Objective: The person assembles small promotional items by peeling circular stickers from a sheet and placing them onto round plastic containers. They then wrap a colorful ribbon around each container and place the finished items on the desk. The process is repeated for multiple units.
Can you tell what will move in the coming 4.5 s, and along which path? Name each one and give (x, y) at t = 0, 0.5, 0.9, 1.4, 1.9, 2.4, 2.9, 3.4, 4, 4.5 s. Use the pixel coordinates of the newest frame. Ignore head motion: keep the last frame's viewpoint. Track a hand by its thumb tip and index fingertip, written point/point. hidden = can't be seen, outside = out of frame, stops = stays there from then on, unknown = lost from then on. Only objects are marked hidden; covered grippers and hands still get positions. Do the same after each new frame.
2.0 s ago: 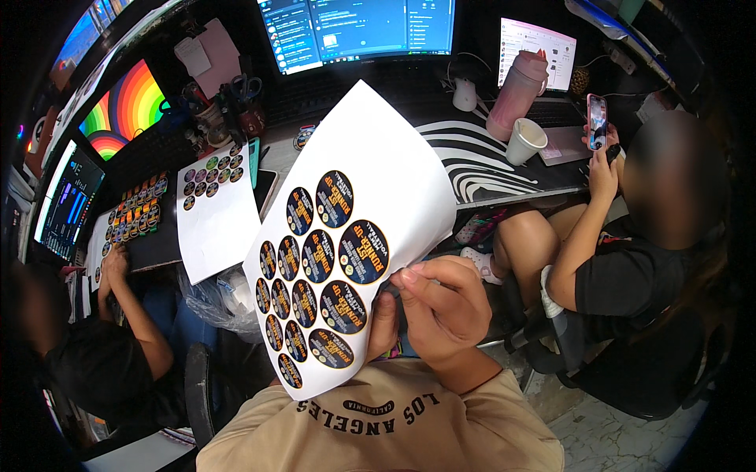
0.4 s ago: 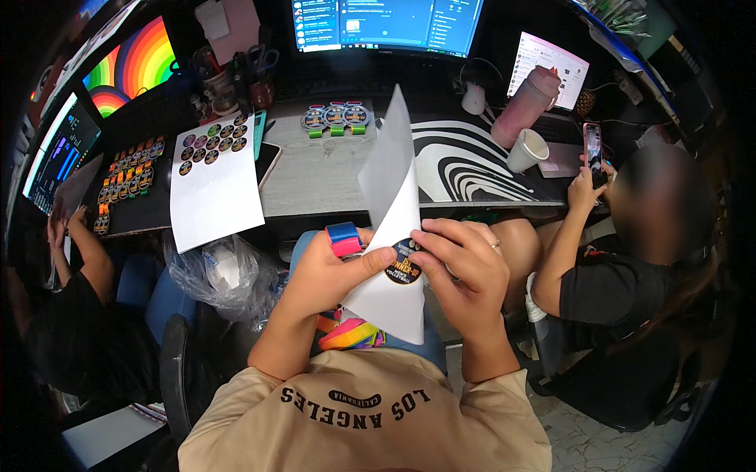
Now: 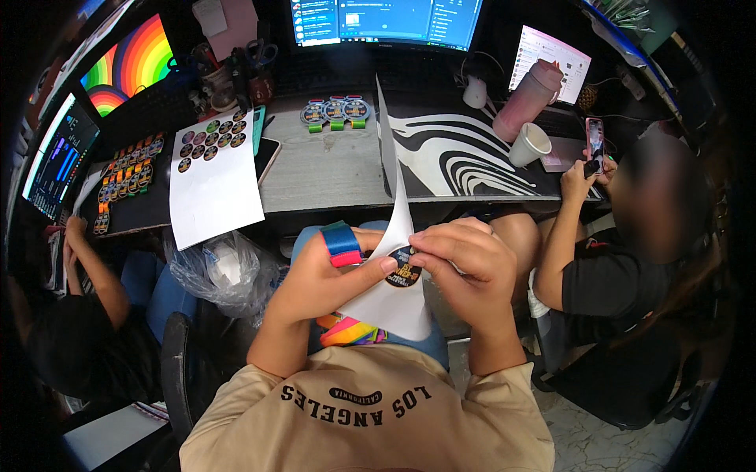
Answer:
white sheet of round black and gold stickers: (397, 218) (398, 222) (396, 222) (394, 224) (407, 229) (402, 208) (404, 138) (392, 204) (398, 196) (409, 173)
round black runner-up sticker: (403, 267) (400, 278) (395, 273) (395, 276) (403, 280) (400, 242) (408, 165) (374, 241) (389, 237) (423, 214)
round medal with rainbow ribbon: (343, 245) (348, 248) (345, 243) (349, 240) (366, 228) (341, 211) (367, 208) (345, 273) (357, 248) (417, 258)
left hand: (392, 269)/(401, 246) (390, 271)/(402, 251) (383, 251)/(384, 264) (386, 251)/(387, 263) (388, 238)/(404, 246) (374, 212)/(381, 215) (365, 163)/(384, 150) (364, 254)/(370, 242) (382, 244)/(386, 233) (410, 225)/(425, 231)
right hand: (416, 258)/(417, 241) (415, 265)/(418, 252) (412, 259)/(414, 246) (408, 267)/(405, 248) (405, 262)/(407, 244) (399, 271)/(407, 220) (447, 240)/(428, 202) (408, 285)/(389, 264) (388, 253)/(386, 227) (432, 220)/(418, 206)

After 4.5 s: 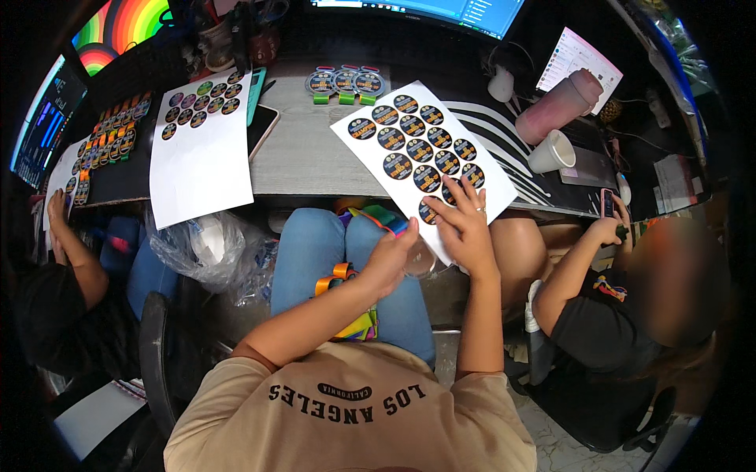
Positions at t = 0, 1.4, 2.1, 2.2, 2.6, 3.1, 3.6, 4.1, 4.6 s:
white sheet of round black and gold stickers: (422, 163) (430, 154) (429, 152) (434, 161) (433, 174) (427, 213) (406, 207) (403, 215) (394, 222)
round black runner-up sticker: (431, 210) (448, 199) (447, 203) (453, 210) (466, 226) (447, 262) (411, 283) (403, 298) (395, 311)
round medal with rainbow ribbon: (418, 257) (402, 212) (416, 261) (432, 256) (441, 263) hidden hidden hidden hidden
left hand: (415, 220)/(430, 228) (427, 224)/(422, 219) (434, 225)/(438, 232) (442, 213)/(448, 222) (458, 226)/(465, 222) (441, 288)/(452, 247) (402, 297)/(421, 243) (401, 307)/(425, 257) (402, 328)/(411, 255)
right hand: (440, 218)/(427, 201) (468, 209)/(462, 194) (454, 210)/(468, 196) (461, 216)/(472, 204) (472, 233)/(485, 223) (459, 268)/(487, 247) (435, 277)/(456, 262) (427, 290)/(445, 284) (421, 300)/(438, 295)

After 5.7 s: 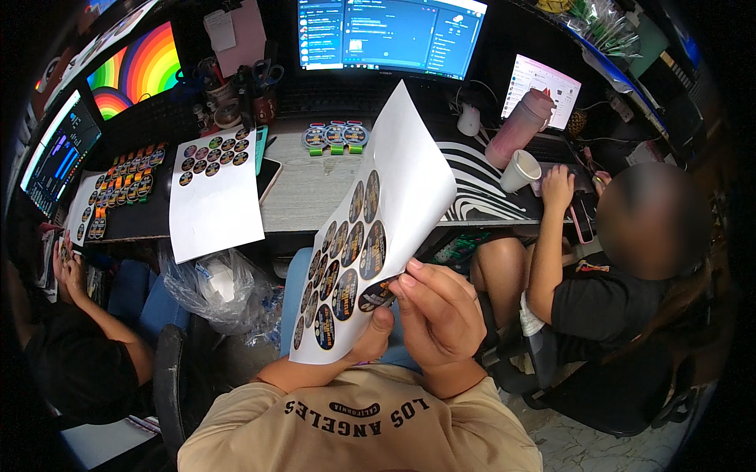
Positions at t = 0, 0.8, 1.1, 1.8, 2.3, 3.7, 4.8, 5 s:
white sheet of round black and gold stickers: (372, 230) (373, 229) (373, 229) (373, 229) (372, 228) (358, 216) (343, 199) (342, 198)
round black runner-up sticker: (378, 295) (380, 295) (379, 295) (378, 295) (378, 295) (366, 269) (344, 251) (344, 255)
left hand: (390, 320)/(389, 262) (394, 308)/(403, 268) (391, 310)/(398, 269) (391, 312)/(392, 264) (392, 316)/(389, 262) (372, 290)/(383, 253) (356, 275)/(369, 235) (348, 283)/(366, 235)
right hand: (394, 291)/(404, 275) (394, 287)/(406, 273) (395, 287)/(406, 273) (392, 288)/(404, 272) (392, 286)/(407, 270) (369, 276)/(389, 250) (361, 247)/(370, 228) (361, 248)/(371, 232)

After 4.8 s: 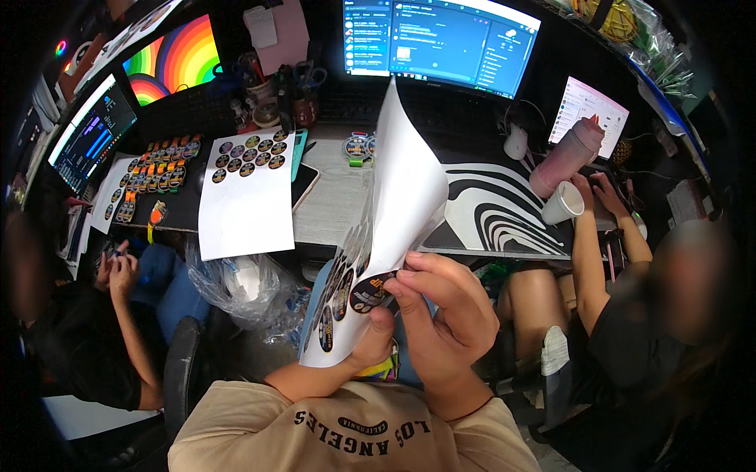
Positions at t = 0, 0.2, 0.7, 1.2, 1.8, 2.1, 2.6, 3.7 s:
white sheet of round black and gold stickers: (378, 230) (377, 230) (373, 238) (371, 243) (371, 242) (371, 241) (371, 246) (364, 243)
round black runner-up sticker: (372, 291) (371, 297) (367, 311) (367, 316) (366, 318) (368, 318) (366, 323) (364, 333)
left hand: (382, 310)/(402, 264) (373, 318)/(398, 264) (372, 318)/(397, 273) (372, 330)/(395, 270) (377, 328)/(389, 272) (373, 331)/(393, 267) (379, 325)/(401, 281) (386, 353)/(398, 275)
right hand: (391, 287)/(402, 272) (390, 290)/(403, 278) (384, 301)/(402, 288) (379, 307)/(400, 294) (382, 308)/(398, 297) (390, 305)/(400, 296) (386, 311)/(403, 305) (390, 317)/(404, 318)

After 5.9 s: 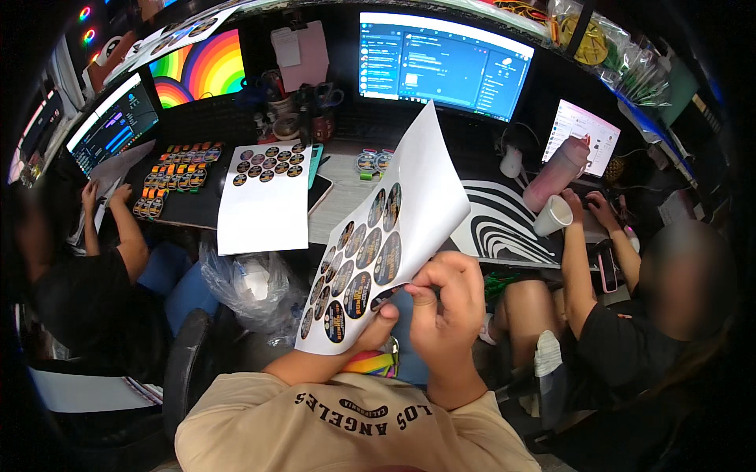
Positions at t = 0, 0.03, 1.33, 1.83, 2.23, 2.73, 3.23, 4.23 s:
white sheet of round black and gold stickers: (380, 236) (379, 235) (386, 261) (410, 265) (481, 170) (452, 208) (453, 208) (442, 212)
round black runner-up sticker: (385, 297) (385, 296) (419, 257) (439, 280) (562, 315) (545, 296) (501, 294) (411, 287)
round medal with rainbow ribbon: hidden hidden hidden hidden (399, 234) (422, 242) (384, 261) (368, 285)
left hand: (380, 305)/(396, 270) (383, 303)/(399, 270) (420, 280)/(422, 256) (406, 267)/(427, 267) (497, 180)/(497, 190) (460, 212)/(456, 230) (396, 217)/(411, 231) (340, 239)/(379, 234)
right hand: (404, 281)/(416, 274) (405, 281)/(416, 274) (444, 265)/(430, 237) (464, 289)/(462, 276) (567, 322)/(576, 321) (551, 302)/(561, 298) (462, 240)/(488, 205) (428, 292)/(431, 281)

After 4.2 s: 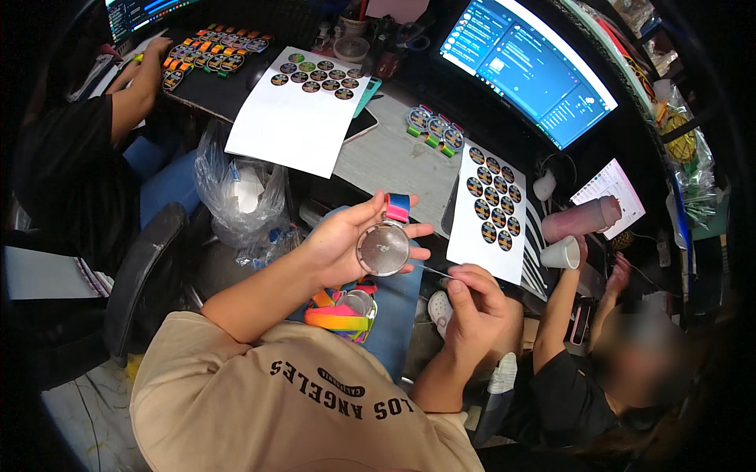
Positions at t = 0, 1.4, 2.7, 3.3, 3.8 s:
round black runner-up sticker: (432, 270) (393, 258) (394, 259) (391, 255) (391, 244)
left hand: (378, 190)/(414, 200) (393, 205)/(429, 225) (395, 207)/(430, 223) (389, 201)/(427, 217) (388, 192)/(426, 203)
right hand: (447, 282)/(456, 273) (414, 264)/(430, 242) (413, 264)/(433, 243) (410, 266)/(427, 254) (373, 272)/(401, 232)

